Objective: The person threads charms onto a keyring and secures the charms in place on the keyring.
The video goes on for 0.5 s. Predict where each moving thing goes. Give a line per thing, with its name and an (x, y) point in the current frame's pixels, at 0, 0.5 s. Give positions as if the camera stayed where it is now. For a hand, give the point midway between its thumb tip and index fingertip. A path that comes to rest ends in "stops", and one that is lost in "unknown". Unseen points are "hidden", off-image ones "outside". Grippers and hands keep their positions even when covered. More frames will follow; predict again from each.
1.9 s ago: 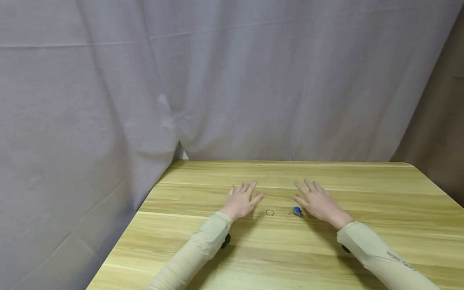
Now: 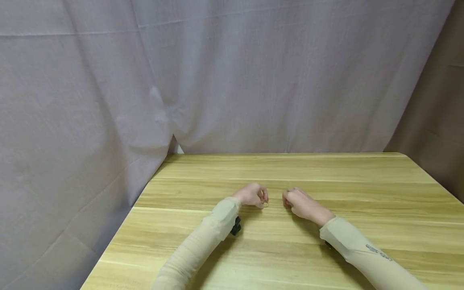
right hand: (296, 203) (287, 195)

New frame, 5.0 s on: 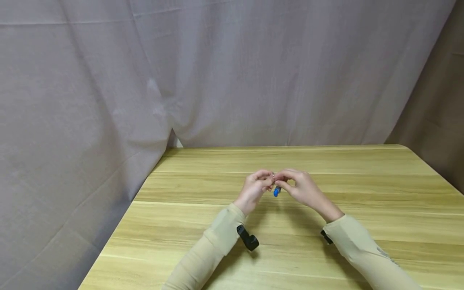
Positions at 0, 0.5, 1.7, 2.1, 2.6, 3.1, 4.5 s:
right hand: (282, 181) (284, 181) (288, 177) (288, 179) (288, 181) (292, 181) (293, 181)

